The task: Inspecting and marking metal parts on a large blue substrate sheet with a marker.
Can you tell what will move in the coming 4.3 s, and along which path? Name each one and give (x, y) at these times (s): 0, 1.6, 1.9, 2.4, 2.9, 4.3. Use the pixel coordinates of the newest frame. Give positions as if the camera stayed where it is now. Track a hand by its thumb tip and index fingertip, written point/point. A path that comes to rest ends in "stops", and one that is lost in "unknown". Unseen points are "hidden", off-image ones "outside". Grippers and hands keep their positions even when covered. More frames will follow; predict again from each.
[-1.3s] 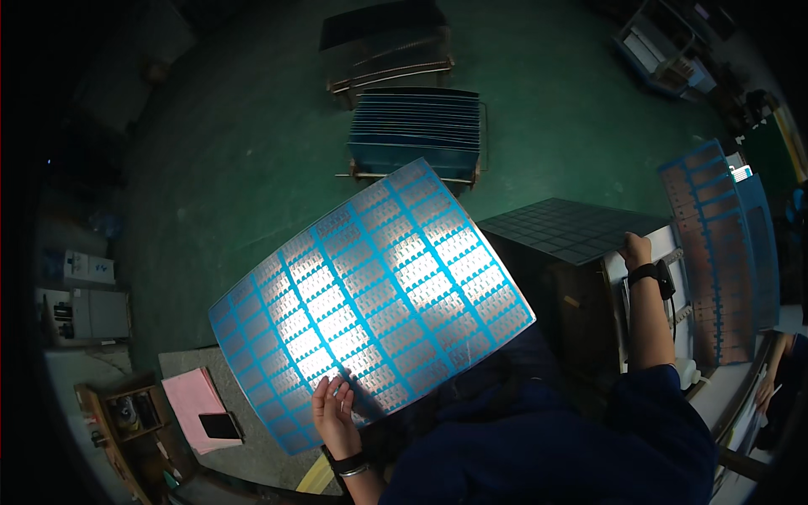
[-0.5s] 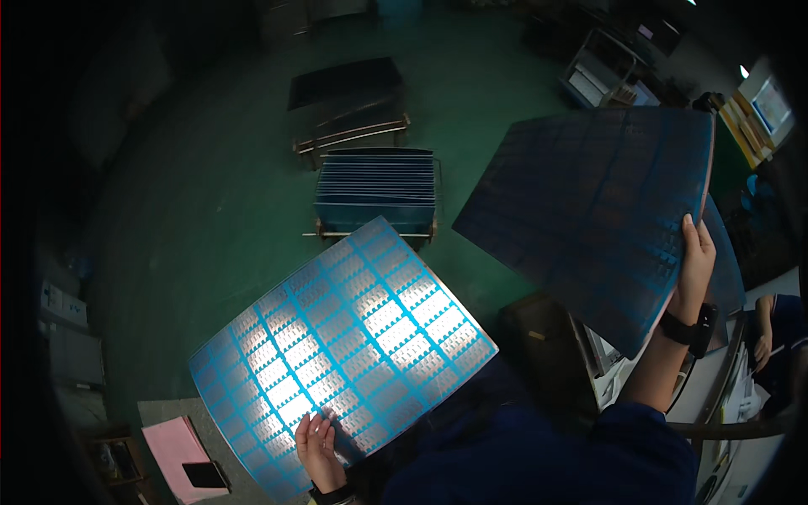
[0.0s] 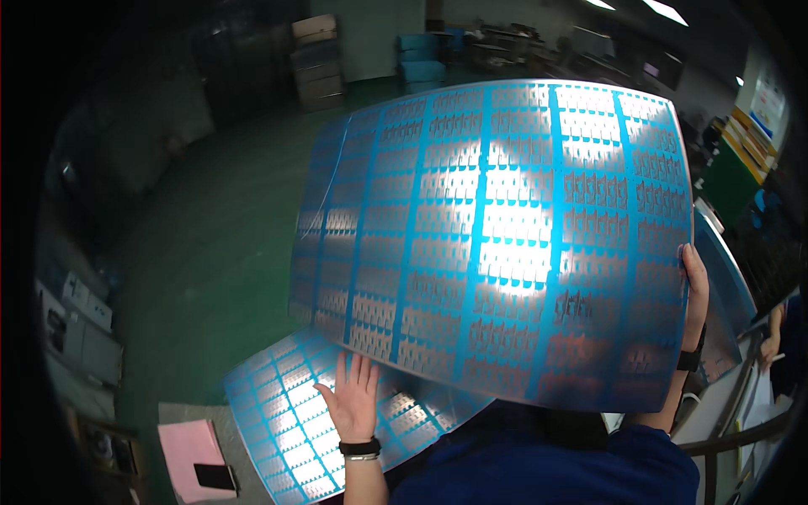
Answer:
blue-patterned copper sheet: (492, 240) (339, 313) (337, 316) (337, 318) (345, 332) (359, 382)
left hand: (323, 384)/(336, 362) (367, 474)/(339, 453) (363, 475)/(341, 458) (361, 475)/(347, 463) (346, 478)/(331, 455) (350, 496)/(335, 485)
right hand: (689, 246)/(670, 238) (548, 281)/(536, 284) (546, 282)/(535, 286) (545, 282)/(533, 285) (540, 283)/(531, 288) (483, 293)/(486, 306)

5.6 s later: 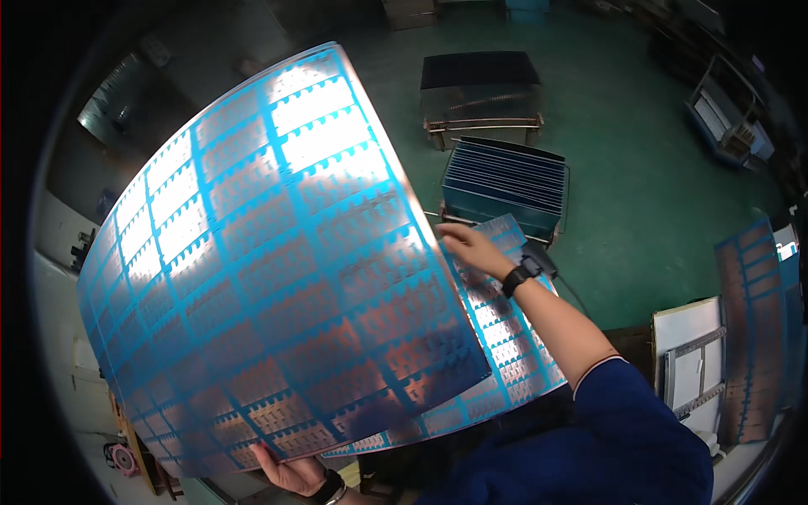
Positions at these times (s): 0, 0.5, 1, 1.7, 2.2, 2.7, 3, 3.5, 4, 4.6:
blue-patterned copper sheet: (499, 353) (447, 328) (471, 153) (575, 126) (535, 157) (525, 153) (518, 158) (523, 161) (528, 160) (643, 131)
blue-patterned copper sheet: (271, 271) (238, 321) (255, 315) (313, 319) (342, 327) (354, 340) (363, 344) (371, 348) (363, 344) (309, 356)
left hand: (252, 452)/(253, 434) (238, 470)/(234, 448) (254, 471)/(253, 447) (324, 433)/(320, 413) (357, 423)/(356, 407) (373, 419)/(372, 404) (383, 423)/(380, 407) (391, 424)/(389, 410) (384, 422)/(380, 407) (341, 446)/(337, 428)
right hand: (446, 239)/(439, 225) (384, 260)/(400, 251) (581, 79)/(573, 92) (699, 194)/(681, 187) (667, 213)/(642, 209) (671, 215)/(657, 237) (667, 213)/(654, 237) (670, 214)/(650, 210) (666, 215)/(642, 207) (747, 215)/(736, 207)

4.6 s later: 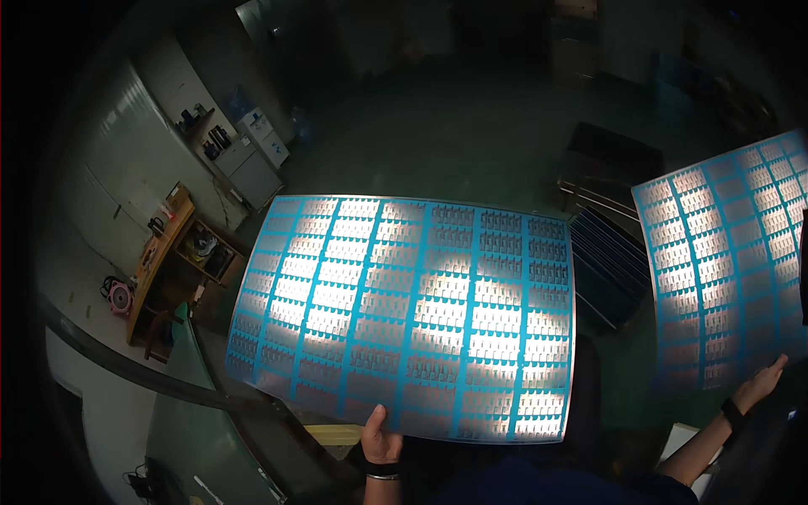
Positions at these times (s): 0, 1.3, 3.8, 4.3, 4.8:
blue-patterned copper sheet: (732, 259) (560, 403) (719, 205) (624, 328) (593, 361)
blue-patterned copper sheet: (398, 316) (412, 290) (357, 282) (374, 278) (382, 276)
left hand: (378, 406)/(382, 389) (362, 404)/(368, 382) (320, 381)/(336, 361) (301, 383)/(316, 359) (302, 384)/(317, 359)
right hand: (782, 357)/(777, 349) (572, 382)/(574, 382) unknown

